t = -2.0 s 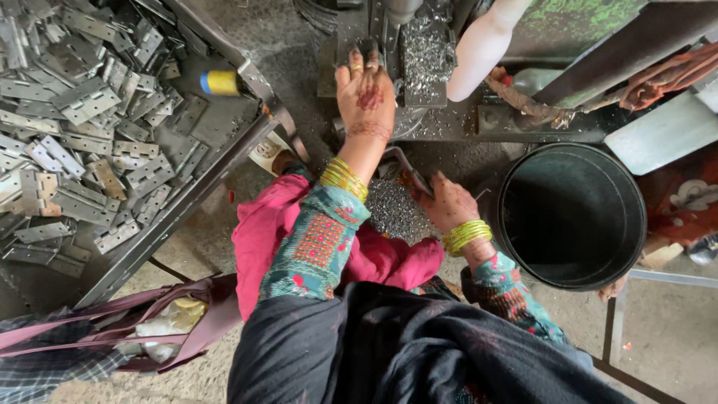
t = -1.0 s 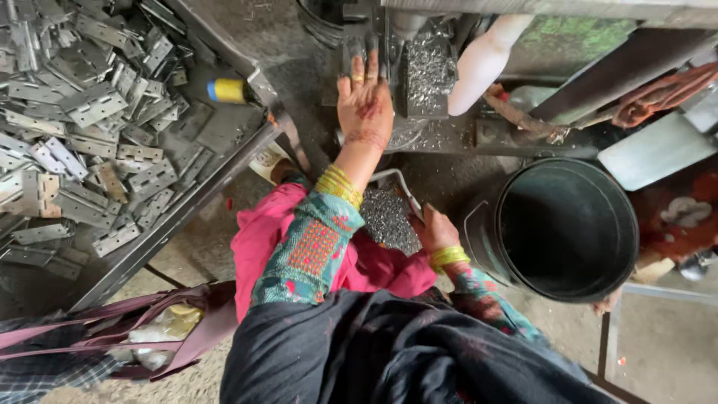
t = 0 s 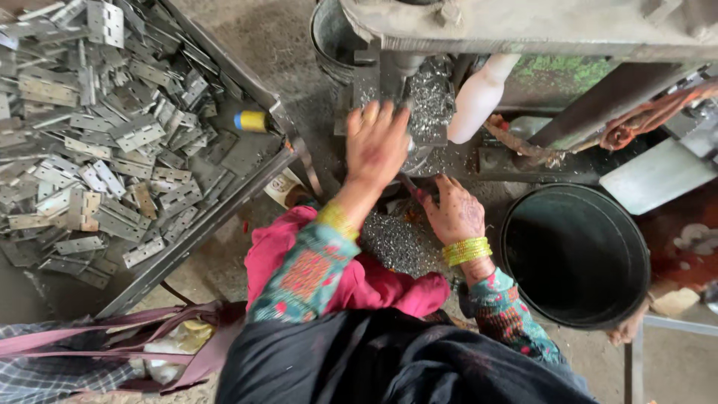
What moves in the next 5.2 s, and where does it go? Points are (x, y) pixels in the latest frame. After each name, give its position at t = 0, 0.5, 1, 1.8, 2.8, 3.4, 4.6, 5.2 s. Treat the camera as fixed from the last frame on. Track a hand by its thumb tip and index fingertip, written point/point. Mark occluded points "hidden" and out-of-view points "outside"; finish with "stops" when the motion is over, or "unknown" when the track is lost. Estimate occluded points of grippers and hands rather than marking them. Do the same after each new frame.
bent metal press lever: (413, 190) (414, 194) (416, 221) (416, 222) (417, 192) (417, 192) (428, 211) (412, 199)
steel hinge: (387, 103) (384, 114) (377, 103) (371, 95) hidden hidden hidden hidden
steel hinge: hidden hidden hidden hidden hidden hidden (409, 175) (380, 120)
left hand: (401, 136)/(402, 110) (389, 139)/(385, 127) (391, 130)/(390, 116) (379, 102)/(385, 89) (227, 139)/(228, 142) (233, 153)/(233, 150) (393, 179)/(398, 161) (393, 141)/(387, 133)
right hand: (425, 196)/(437, 177) (424, 203)/(435, 183) (415, 242)/(429, 238) (417, 241)/(432, 240) (436, 197)/(446, 189) (434, 197)/(442, 187) (428, 204)/(430, 201) (423, 218)/(432, 200)

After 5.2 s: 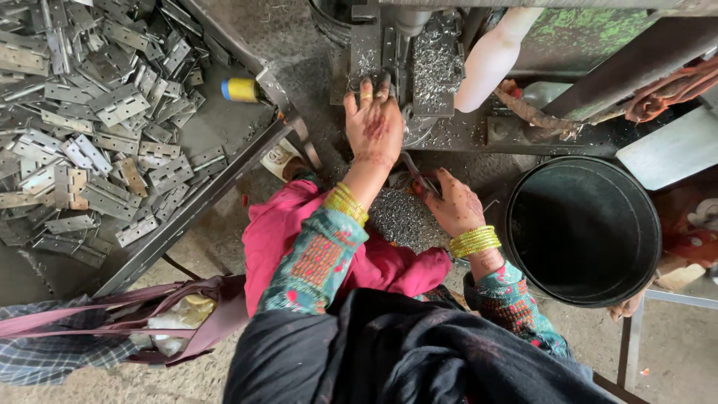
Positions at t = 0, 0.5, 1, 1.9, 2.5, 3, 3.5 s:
bent metal press lever: (414, 173) (418, 196) (419, 185) (419, 170) (418, 173) (418, 185) (417, 175)
steel hinge: (381, 85) (375, 73) (378, 60) (377, 65) (376, 57) (375, 52) (386, 95)
left hand: (395, 109)/(388, 100) (384, 92)/(383, 80) (390, 86)/(384, 66) (392, 97)/(388, 78) (383, 89)/(381, 69) (372, 74)/(370, 55) (392, 127)/(393, 110)
right hand: (425, 193)/(435, 174) (417, 213)/(429, 209) (422, 210)/(437, 205) (429, 196)/(442, 186) (424, 195)/(437, 181) (422, 208)/(436, 187) (426, 192)/(442, 167)

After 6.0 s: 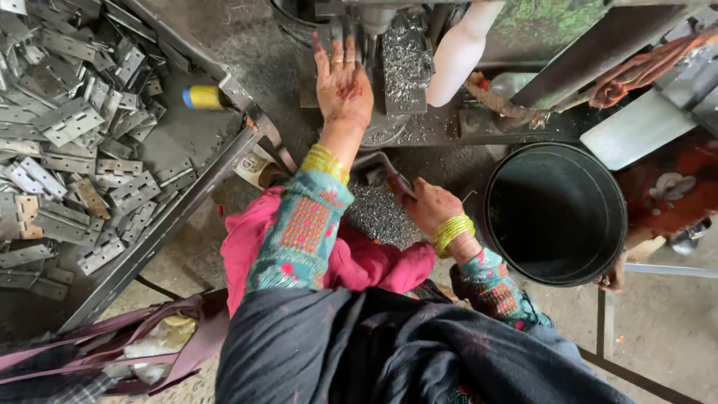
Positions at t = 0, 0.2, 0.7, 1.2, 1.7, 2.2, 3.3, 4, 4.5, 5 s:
steel hinge: (342, 36) (342, 32) (341, 40) (343, 39) (347, 56) (342, 41) (345, 48) (359, 74) (357, 78) (349, 66)
left hand: (355, 66)/(353, 44) (363, 78)/(357, 65) (356, 80)/(350, 81) (356, 82)/(352, 76) (360, 96)/(353, 69) (356, 81)/(350, 66) (357, 85)/(354, 76) (381, 104)/(367, 85) (372, 111)/(363, 90) (331, 81)/(326, 53)
right hand: (407, 205)/(418, 196) (401, 212)/(411, 196) (402, 198)/(417, 194) (406, 206)/(418, 197) (402, 195)/(415, 184) (401, 207)/(416, 200) (400, 207)/(414, 197) (400, 189)/(414, 172) (394, 192)/(412, 169) (398, 211)/(411, 206)

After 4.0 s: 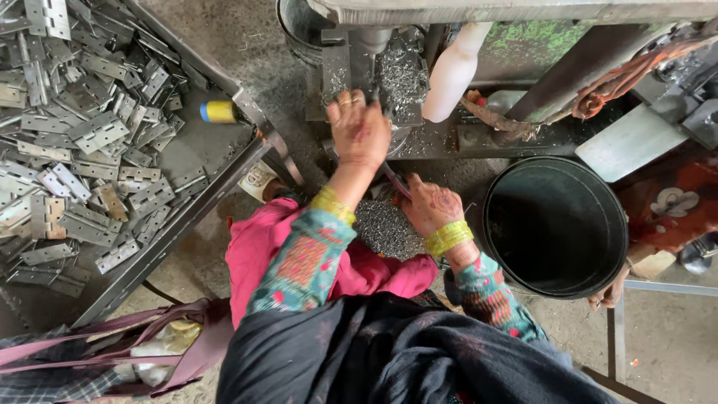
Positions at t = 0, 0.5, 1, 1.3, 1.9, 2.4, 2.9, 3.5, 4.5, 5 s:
bent metal press lever: (396, 182) (395, 182) (400, 202) (400, 202) (400, 195) (401, 189) (400, 199) (400, 175) stops
steel hinge: (361, 92) (359, 95) (352, 85) (355, 89) (350, 85) (350, 68) (347, 59) hidden hidden hidden
steel hinge: (190, 182) (190, 182) (190, 182) (190, 182) (190, 182) (190, 182) (190, 182) hidden (271, 139) (348, 100)
left hand: (381, 119)/(369, 102) (373, 125)/(365, 106) (335, 98)/(331, 73) (364, 118)/(356, 106) (361, 111)/(357, 97) (357, 95)/(353, 73) (362, 81)/(358, 67) (216, 153)/(217, 156) (263, 134)/(257, 129) (366, 125)/(361, 109)
right hand: (400, 198)/(413, 182) (394, 201)/(411, 180) (399, 222)/(413, 217) (402, 217)/(415, 211) (405, 215)/(415, 207) (407, 214)/(419, 209) (405, 218)/(419, 215) (415, 167)/(427, 159) (409, 173)/(421, 168) (407, 186)/(419, 166)

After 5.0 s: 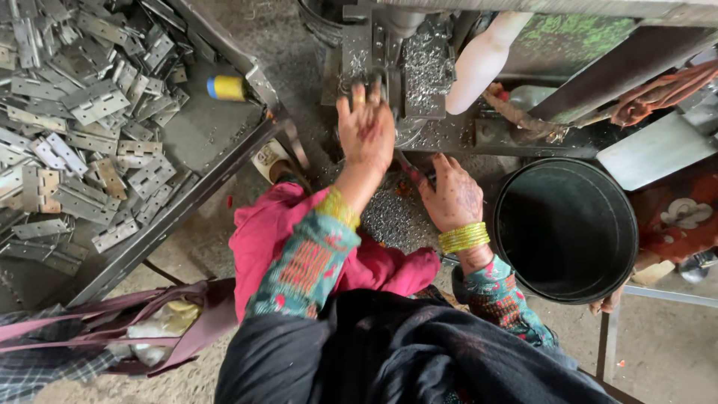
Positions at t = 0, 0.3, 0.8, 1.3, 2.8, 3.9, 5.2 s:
bent metal press lever: (409, 169) (410, 194) (407, 195) (407, 186) (411, 167) (411, 195) (415, 169)
steel hinge: (368, 85) (371, 71) (369, 66) (362, 47) (385, 86) (363, 70) hidden
left hand: (382, 112)/(378, 94) (377, 96)/(377, 78) (378, 98)/(374, 94) (379, 90)/(373, 74) (391, 101)/(387, 95) (373, 85)/(370, 67) (141, 157)/(160, 156)
right hand: (422, 180)/(436, 161) (408, 217)/(422, 210) (407, 212)/(421, 209) (409, 208)/(424, 204) (424, 168)/(438, 154) (413, 216)/(426, 211) (442, 167)/(453, 154)

